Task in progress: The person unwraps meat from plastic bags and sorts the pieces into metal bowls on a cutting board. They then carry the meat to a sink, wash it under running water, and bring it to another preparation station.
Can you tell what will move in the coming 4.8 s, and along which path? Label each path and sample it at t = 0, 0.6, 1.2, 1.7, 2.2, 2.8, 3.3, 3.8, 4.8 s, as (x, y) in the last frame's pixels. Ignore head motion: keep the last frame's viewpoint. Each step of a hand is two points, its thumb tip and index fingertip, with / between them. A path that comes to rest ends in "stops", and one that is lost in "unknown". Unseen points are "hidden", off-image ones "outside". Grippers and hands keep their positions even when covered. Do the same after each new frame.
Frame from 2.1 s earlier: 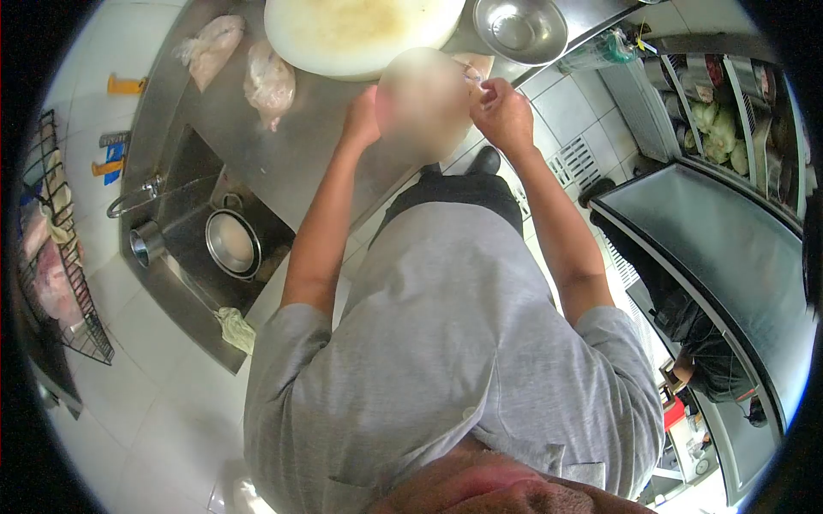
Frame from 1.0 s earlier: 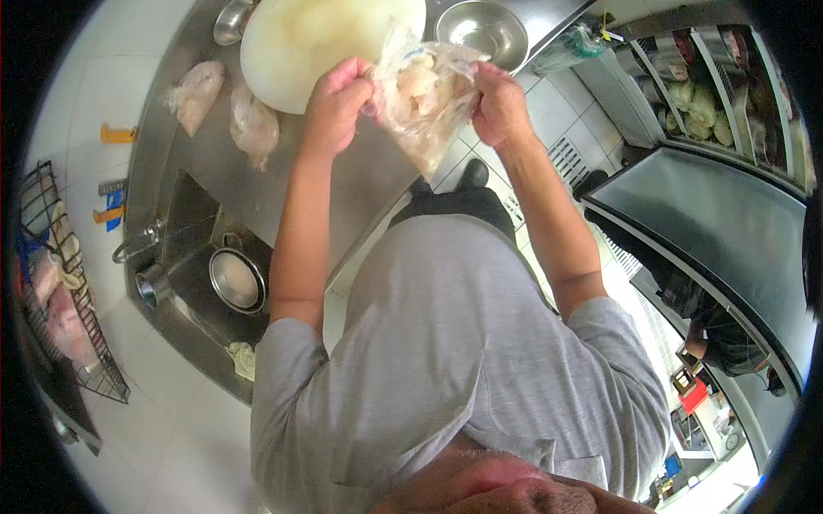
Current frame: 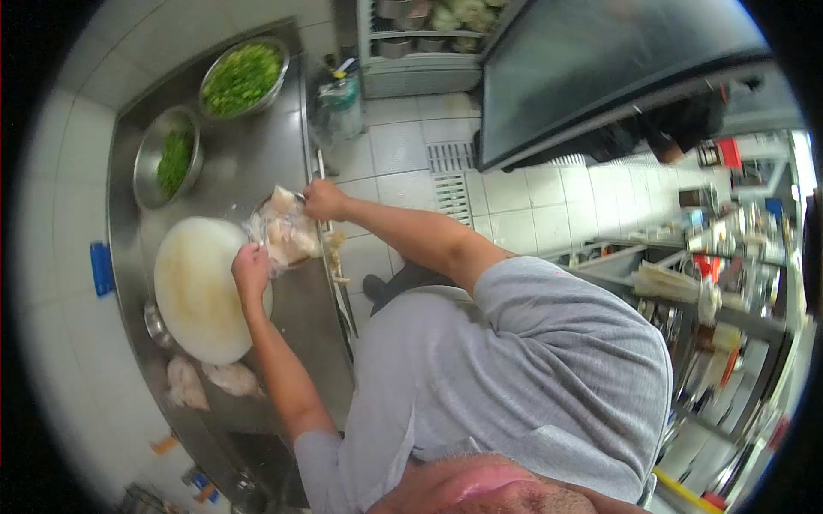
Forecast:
clear plastic meat bag: (285, 231) (530, 213) (627, 212) (649, 216) (673, 208) (682, 202) (686, 197) (702, 188) (725, 192)
steel bowl for raw meat: (288, 235) (530, 211) (627, 211) (648, 216) (672, 208) (681, 201) (685, 197) (702, 187) (725, 192)
left hand: (262, 247)/(260, 246) (412, 176)/(405, 179) (429, 115)/(416, 118) (487, 147)/(476, 144) (577, 145)/(569, 142) (641, 156)/(635, 152) (664, 161)/(659, 156) (696, 163)/(693, 158) (725, 183)/(723, 184)
right hand: (309, 206)/(310, 206) (546, 228)/(543, 225) (622, 225)/(623, 224) (646, 226)/(646, 226) (669, 216)/(669, 217) (680, 210)/(680, 211) (687, 207)/(687, 207) (703, 198)/(702, 197) (725, 259)/(727, 267)

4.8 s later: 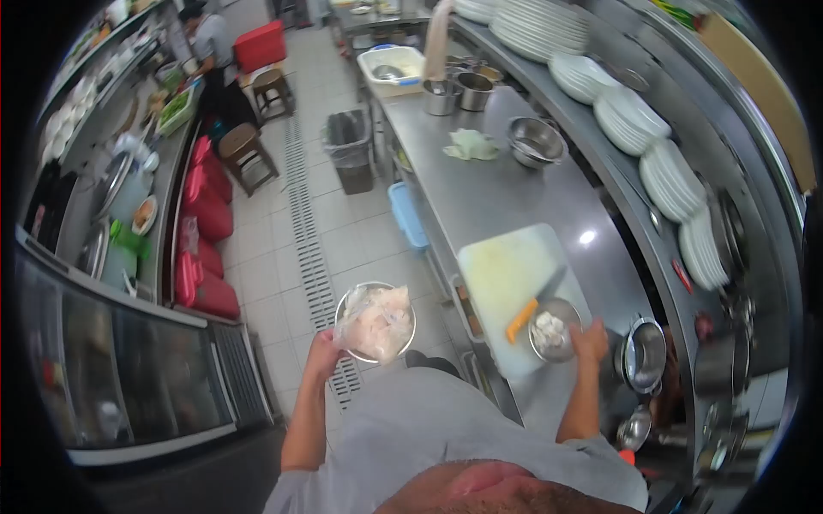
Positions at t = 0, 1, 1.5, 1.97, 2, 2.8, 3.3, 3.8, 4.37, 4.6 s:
clear plastic meat bag: (375, 321) (240, 155) (243, 89) (248, 60) (250, 57) (289, 14) (304, 2) outside outside outside
steel bowl for raw meat: (375, 323) (248, 163) (245, 98) (250, 66) (252, 64) (290, 19) (305, 6) outside outside outside
steel bowl with white pieces: (554, 330) (381, 139) (332, 82) (309, 47) (309, 46) (328, 17) (331, 7) (340, 4) stops
left hand: (349, 338)/(352, 333) (235, 175)/(239, 179) (234, 109)/(237, 110) (242, 74)/(243, 76) (243, 71)/(245, 73) (283, 23)/(284, 24) (298, 9)/(299, 10) outside outside outside
right hand: (572, 327)/(591, 322) (391, 142)/(392, 138) (339, 81)/(339, 80) (313, 45)/(314, 46) (313, 44)/(314, 44) (331, 15)/(332, 16) (332, 5)/(333, 7) (340, 4)/(340, 5) (336, 2)/(336, 4) outside/(327, 0)

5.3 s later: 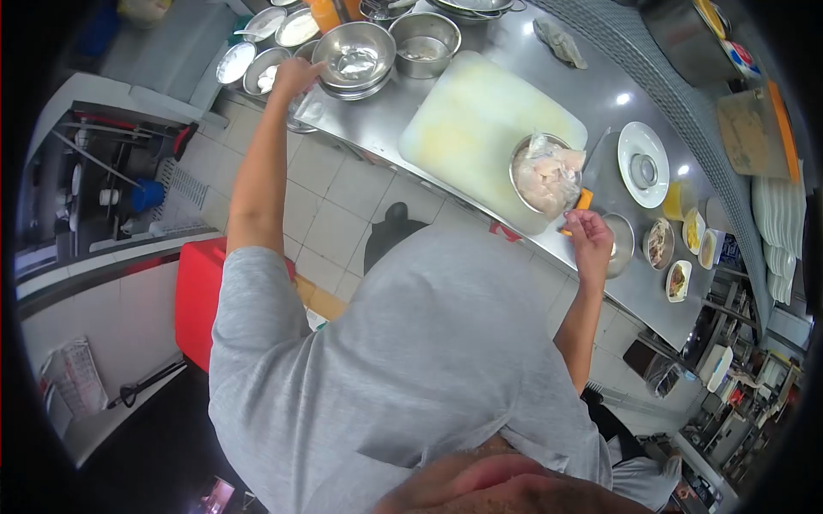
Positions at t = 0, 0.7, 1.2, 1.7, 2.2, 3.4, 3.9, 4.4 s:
clear plastic meat bag: (549, 175) (549, 175) (549, 175) (549, 175) (549, 175) (565, 180) (567, 184) (531, 172)
steel bowl for raw meat: (545, 173) (545, 173) (545, 173) (545, 173) (545, 173) (545, 173) (545, 173) (523, 181)
large empty steel bowl: (354, 55) (234, 91) (240, 113) (296, 71) (352, 56) (364, 56) stops
small empty steel bowl: hidden (346, 61) (343, 59) (398, 51) (493, 99) stops
left hand: (322, 65)/(311, 81) (202, 107)/(203, 115) (205, 127)/(204, 135) (259, 74)/(259, 82) (323, 44)/(314, 45) (556, 161)/(550, 159) (575, 148)/(566, 149) (508, 171)/(516, 139)
right hand: (572, 214)/(571, 214) (363, 90)/(363, 91) (349, 86)/(353, 87) (432, 51)/(428, 59) (500, 148)/(502, 138) (585, 195)/(580, 192) (595, 196)/(590, 189) (539, 205)/(556, 183)

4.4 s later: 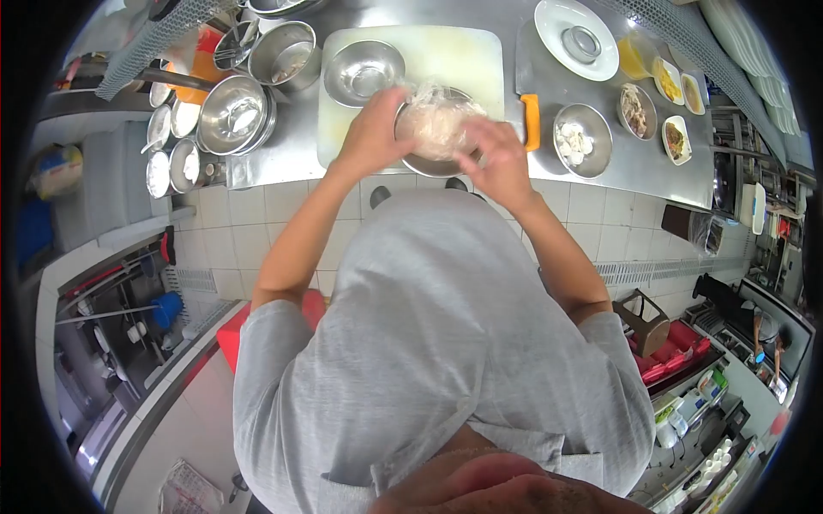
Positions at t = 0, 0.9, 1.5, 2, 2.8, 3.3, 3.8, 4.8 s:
clear plastic meat bag: (437, 123) (433, 116) (439, 118) (444, 118) (446, 117) (416, 45) (268, 46) hidden
steel bowl for raw meat: (440, 132) (448, 118) (452, 118) (459, 123) (459, 123) (458, 121) (456, 119) (448, 100)
pale raw meat slices: hidden hidden hidden hidden hidden (455, 123) (452, 119) (447, 99)
left hand: (417, 133)/(406, 97) (412, 132)/(404, 107) (414, 130)/(405, 102) (428, 125)/(420, 104) (458, 88)/(450, 89) (385, 17)/(384, 14) (239, 32)/(241, 27) (346, 214)/(339, 211)
right hand: (466, 150)/(470, 119) (453, 121)/(445, 113) (451, 115)/(450, 118) (458, 97)/(454, 100) (471, 139)/(483, 112) (492, 140)/(501, 125) (494, 134)/(508, 133) (449, 211)/(446, 208)

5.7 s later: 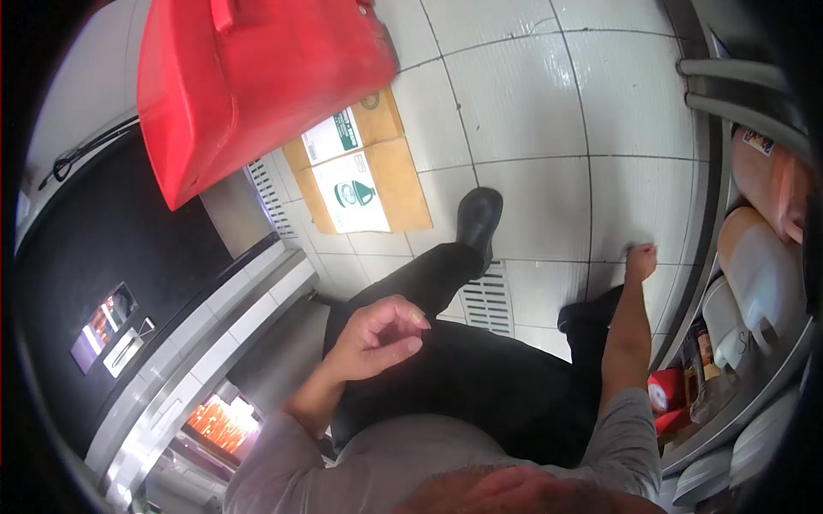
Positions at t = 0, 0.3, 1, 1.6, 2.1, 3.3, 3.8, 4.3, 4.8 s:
left hand: (421, 349)/(425, 336) (427, 449)/(433, 439) unknown
right hand: (638, 247)/(643, 249) (589, 267)/(590, 271) unknown

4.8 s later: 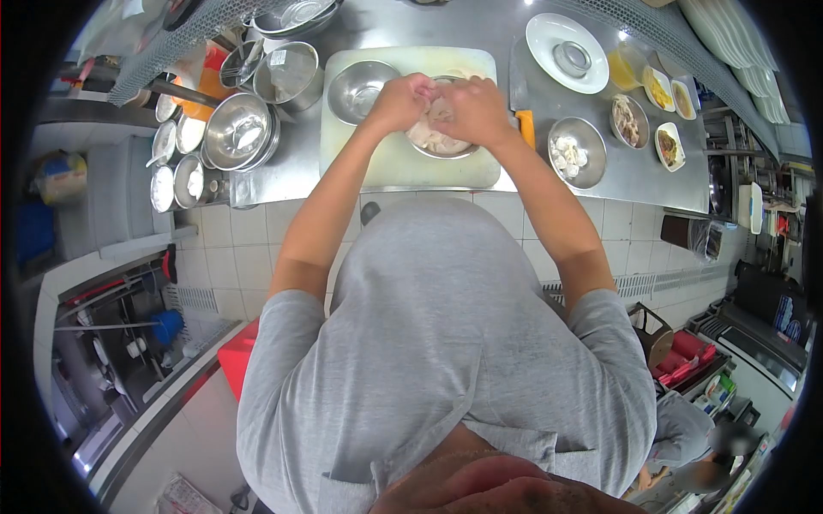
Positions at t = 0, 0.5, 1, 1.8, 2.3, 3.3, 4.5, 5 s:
pale raw meat slices: (437, 122) (444, 114) (444, 112) (446, 117) (436, 119) (451, 111) (453, 108) (435, 89)
left hand: (424, 101)/(430, 89) (433, 100)/(440, 89) (430, 100)/(436, 93) (422, 112)/(424, 93) (419, 139)/(421, 115) (438, 109)/(429, 100) (450, 102)/(450, 98) (415, 73)/(415, 72)
right hand: (447, 118)/(451, 99) (448, 98)/(440, 91) (449, 97)/(445, 86) (468, 108)/(468, 92) (458, 125)/(450, 109) (457, 100)/(446, 80) (465, 87)/(463, 84) (445, 69)/(441, 66)

